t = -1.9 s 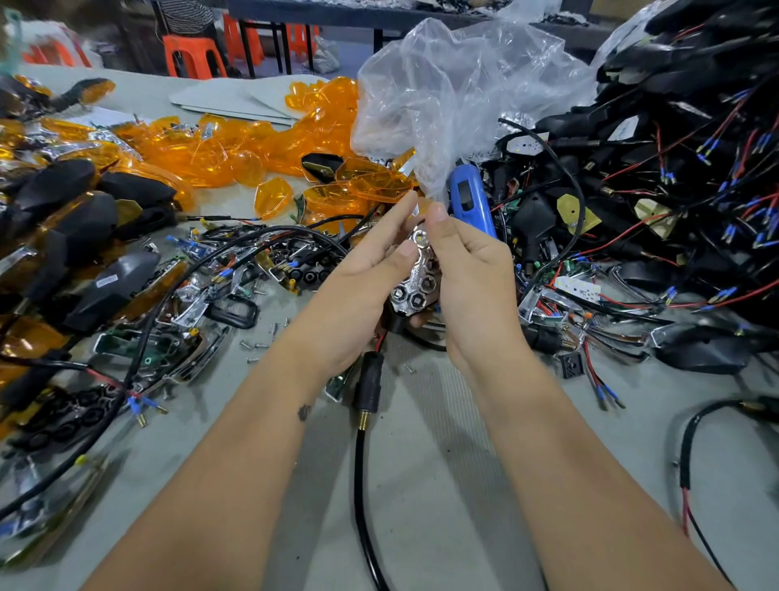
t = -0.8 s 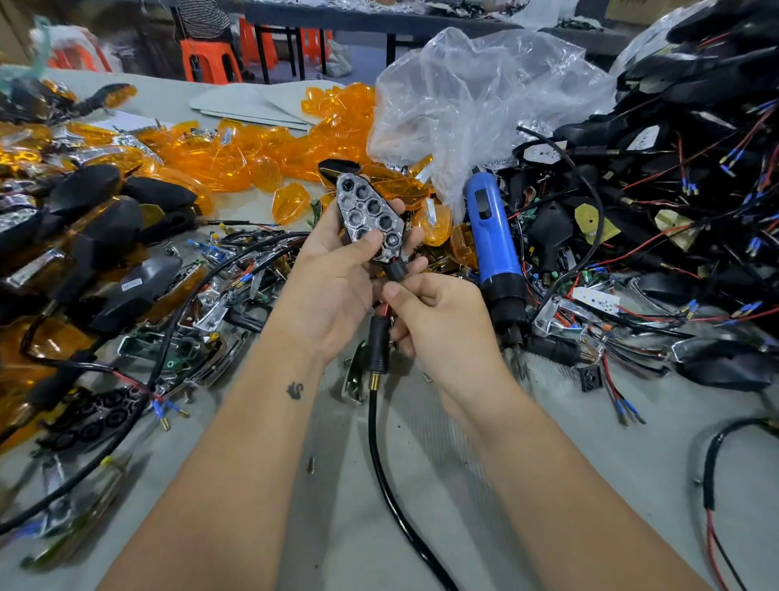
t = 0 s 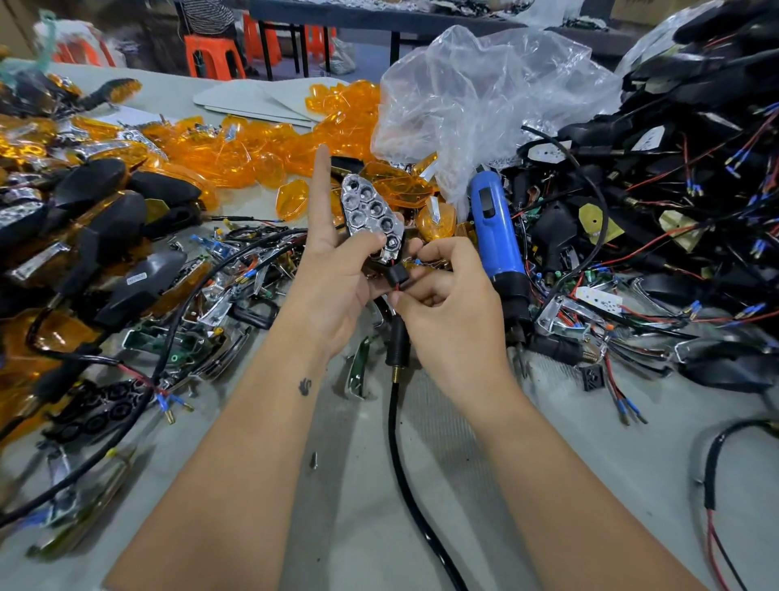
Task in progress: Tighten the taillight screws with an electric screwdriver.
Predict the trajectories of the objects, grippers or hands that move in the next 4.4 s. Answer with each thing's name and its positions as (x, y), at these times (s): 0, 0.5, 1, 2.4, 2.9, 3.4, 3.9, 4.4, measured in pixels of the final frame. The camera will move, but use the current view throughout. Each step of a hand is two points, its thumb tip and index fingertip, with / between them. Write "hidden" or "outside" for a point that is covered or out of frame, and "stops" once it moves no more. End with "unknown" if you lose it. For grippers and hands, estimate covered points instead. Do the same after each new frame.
black taillight housing with cable: (376, 234) (377, 250) (369, 247) (397, 235) (388, 228) (354, 243) (354, 248) (380, 276)
chrome LED reflector insert: (371, 218) (375, 237) (365, 234) (388, 221) (380, 204) (351, 227) (352, 232) (383, 260)
left hand: (380, 235)/(339, 149) (367, 214)/(379, 188) (346, 202)/(354, 169) (387, 230)/(384, 170) (353, 193)/(374, 177) (335, 194)/(372, 198) (332, 188)/(376, 199) (392, 216)/(439, 201)
right hand: (387, 295)/(415, 260) (386, 305)/(389, 228) (388, 295)/(397, 272) (441, 263)/(437, 265) (436, 250)/(433, 260) (380, 287)/(402, 276) (367, 305)/(399, 283) (416, 245)/(420, 223)

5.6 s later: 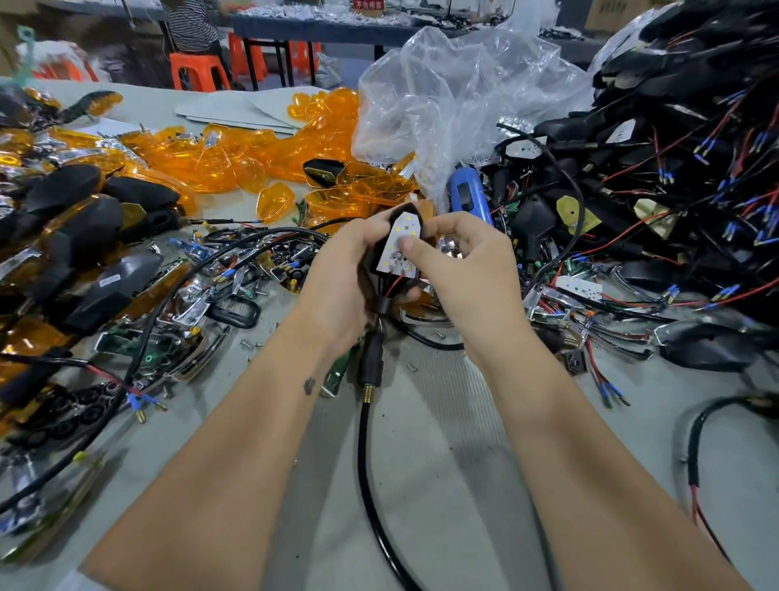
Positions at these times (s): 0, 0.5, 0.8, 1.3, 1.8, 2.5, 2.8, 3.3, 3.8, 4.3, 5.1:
black taillight housing with cable: (393, 253) (427, 237) (449, 219) (449, 215) (453, 214) (428, 227) (427, 227) (415, 226) (419, 230) (419, 231) (415, 242)
chrome LED reflector insert: (448, 247) (462, 276) (473, 266) (486, 271) (481, 267) (473, 276) (485, 266) (440, 228) (442, 226) (430, 228) (426, 242)
left hand: (387, 231)/(426, 210) (403, 251)/(423, 219) (412, 279)/(427, 253) (389, 250)/(395, 227) (377, 250)/(397, 255) (364, 217)/(367, 241) (365, 222)/(362, 242) (370, 220)/(363, 243) (386, 224)/(375, 247) (375, 221)/(370, 239) (397, 237)/(396, 210)
right hand: (402, 240)/(414, 236) (429, 223)/(437, 214) (456, 205)/(470, 207) (469, 213)/(470, 203) (473, 214)/(473, 206) (451, 224)/(456, 213) (477, 211)/(468, 220) (460, 201)/(468, 196) (468, 207)/(475, 207) (447, 207)/(462, 189) (397, 261)/(419, 211)

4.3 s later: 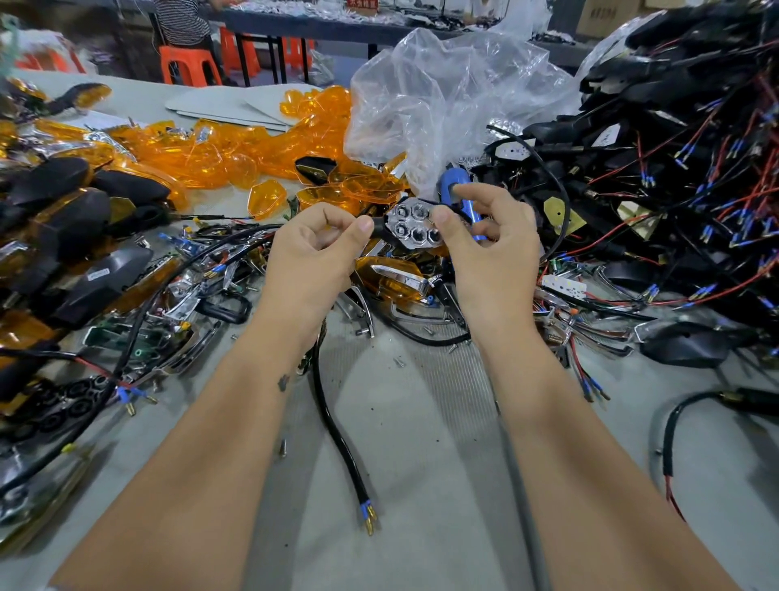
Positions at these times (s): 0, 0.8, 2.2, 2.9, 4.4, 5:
left hand: (365, 218)/(360, 236) (386, 234)/(386, 207) (413, 253)/(394, 186) (411, 245)/(383, 190) (409, 257)/(386, 198) (411, 253)/(384, 200)
right hand: (436, 205)/(450, 188) (386, 257)/(408, 209) (421, 231)/(418, 184) (430, 202)/(429, 189) (451, 213)/(430, 211) (434, 207)/(417, 212)

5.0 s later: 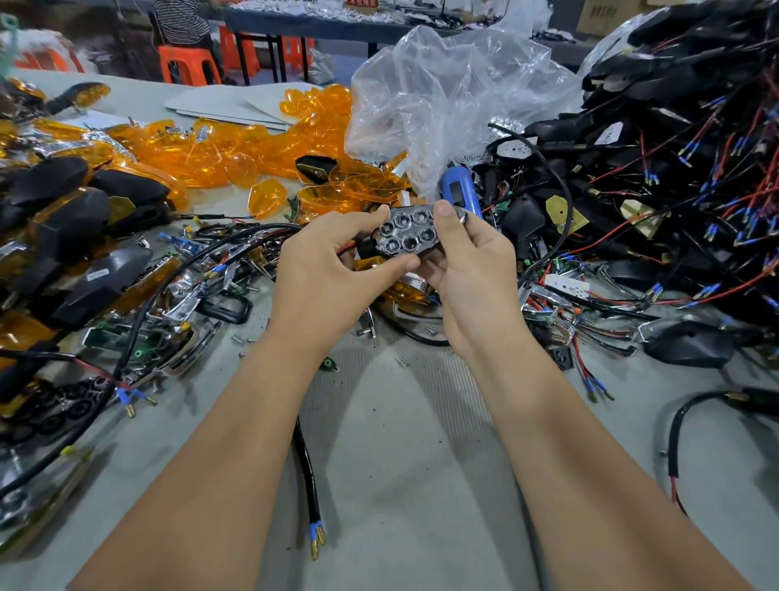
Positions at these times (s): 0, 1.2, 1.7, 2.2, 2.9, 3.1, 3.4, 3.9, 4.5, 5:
black taillight housing with cable: (408, 234) (433, 247) (415, 264) (405, 256) (397, 255) (403, 257) (400, 249) (396, 253) (392, 246) (382, 233)
chrome LED reflector insert: (416, 229) (440, 238) (419, 250) (408, 244) (401, 242) (407, 244) (402, 236) (400, 243) (394, 234) (384, 220)
left hand: (413, 252)/(385, 199) (388, 274)/(395, 281) (408, 211)/(445, 228) (393, 208)/(436, 218) (391, 201)/(429, 222) (412, 222)/(436, 220) (404, 227)/(427, 224) (400, 223)/(429, 223) (389, 216)/(419, 215) (376, 202)/(404, 190)
right hand: (436, 206)/(420, 211) (456, 201)/(426, 204) (423, 200)/(391, 204) (410, 212)/(391, 187) (397, 219)/(394, 194) (404, 218)/(393, 196) (439, 189)/(389, 184) (408, 215)/(391, 192) (444, 193)/(395, 181) (376, 234)/(365, 229)

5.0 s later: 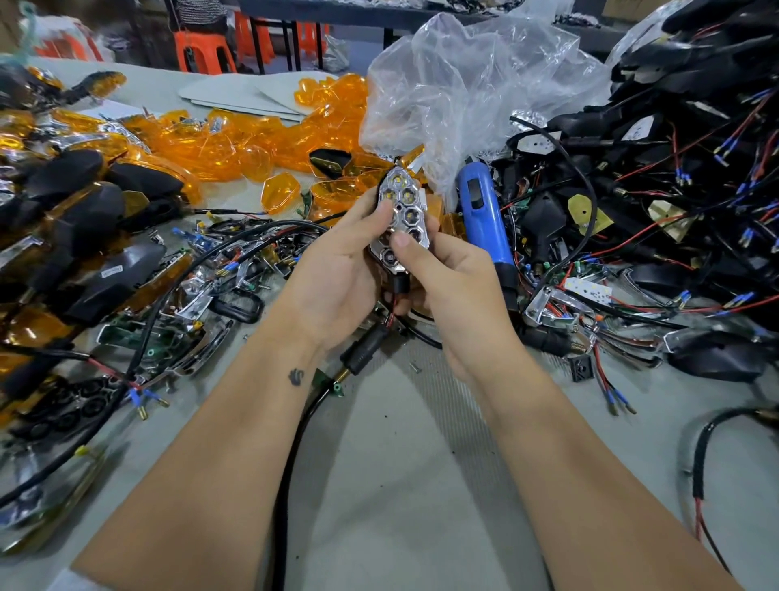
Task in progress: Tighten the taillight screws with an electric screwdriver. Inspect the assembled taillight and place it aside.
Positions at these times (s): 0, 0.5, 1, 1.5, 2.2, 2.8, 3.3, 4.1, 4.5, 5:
black taillight housing with cable: (398, 234) (395, 239) (364, 218) (367, 219) (367, 231) (327, 227) (327, 231) (352, 238) (370, 241) (362, 244)
chrome LED reflector insert: (400, 221) (398, 227) (363, 206) (367, 207) (367, 219) (330, 217) (330, 221) (353, 227) (372, 231) hidden
amber lens with chrome strip: hidden hidden hidden hidden hidden (407, 278) (407, 278) (415, 245) (396, 209) (379, 225)
left hand: (392, 202)/(421, 189) (393, 207)/(418, 205) (358, 188)/(372, 182) (361, 191)/(370, 176) (359, 199)/(376, 183) (312, 189)/(342, 201) (313, 192)/(334, 199) (350, 202)/(359, 209) (373, 207)/(380, 183) (359, 200)/(371, 182)
right hand: (392, 235)/(380, 229) (393, 234)/(379, 249) (367, 295)/(376, 289) (379, 296)/(380, 298) (381, 311)/(395, 313) (447, 234)/(435, 245) (450, 228)/(454, 226) (412, 249)/(417, 220) (404, 208)/(405, 196) (379, 222)/(389, 190)

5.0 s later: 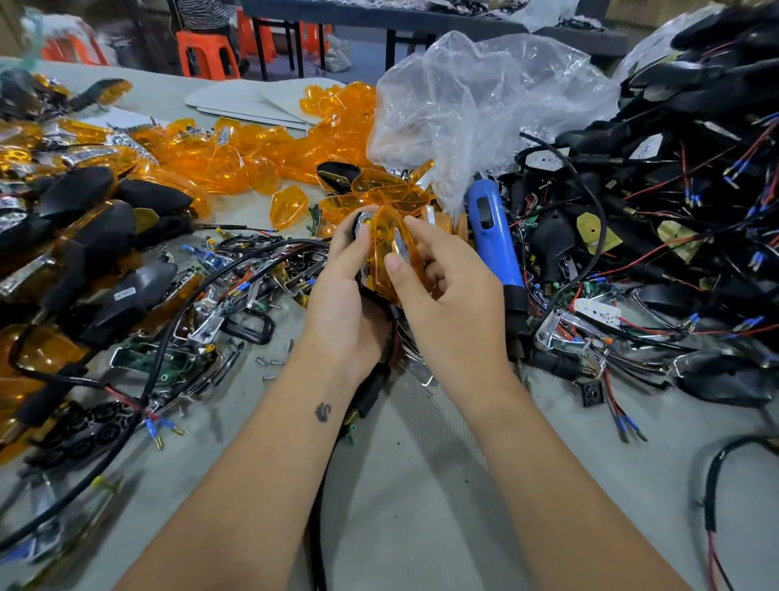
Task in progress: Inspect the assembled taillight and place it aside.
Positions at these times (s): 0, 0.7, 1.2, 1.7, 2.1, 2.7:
black taillight housing with cable: (375, 268) (381, 269) (383, 273) (384, 273) (402, 264) (410, 270)
amber lens with chrome strip: (393, 251) (397, 256) (393, 263) (397, 260) (420, 242) (419, 242)
left hand: (372, 225)/(384, 207) (364, 223)/(392, 217) (378, 221)/(399, 219) (373, 232)/(399, 221) (374, 226)/(406, 206) (395, 247)/(404, 224)
right hand: (393, 249)/(402, 215) (382, 272)/(405, 217) (370, 279)/(390, 223) (370, 282)/(391, 221) (402, 256)/(388, 224) (374, 289)/(438, 276)

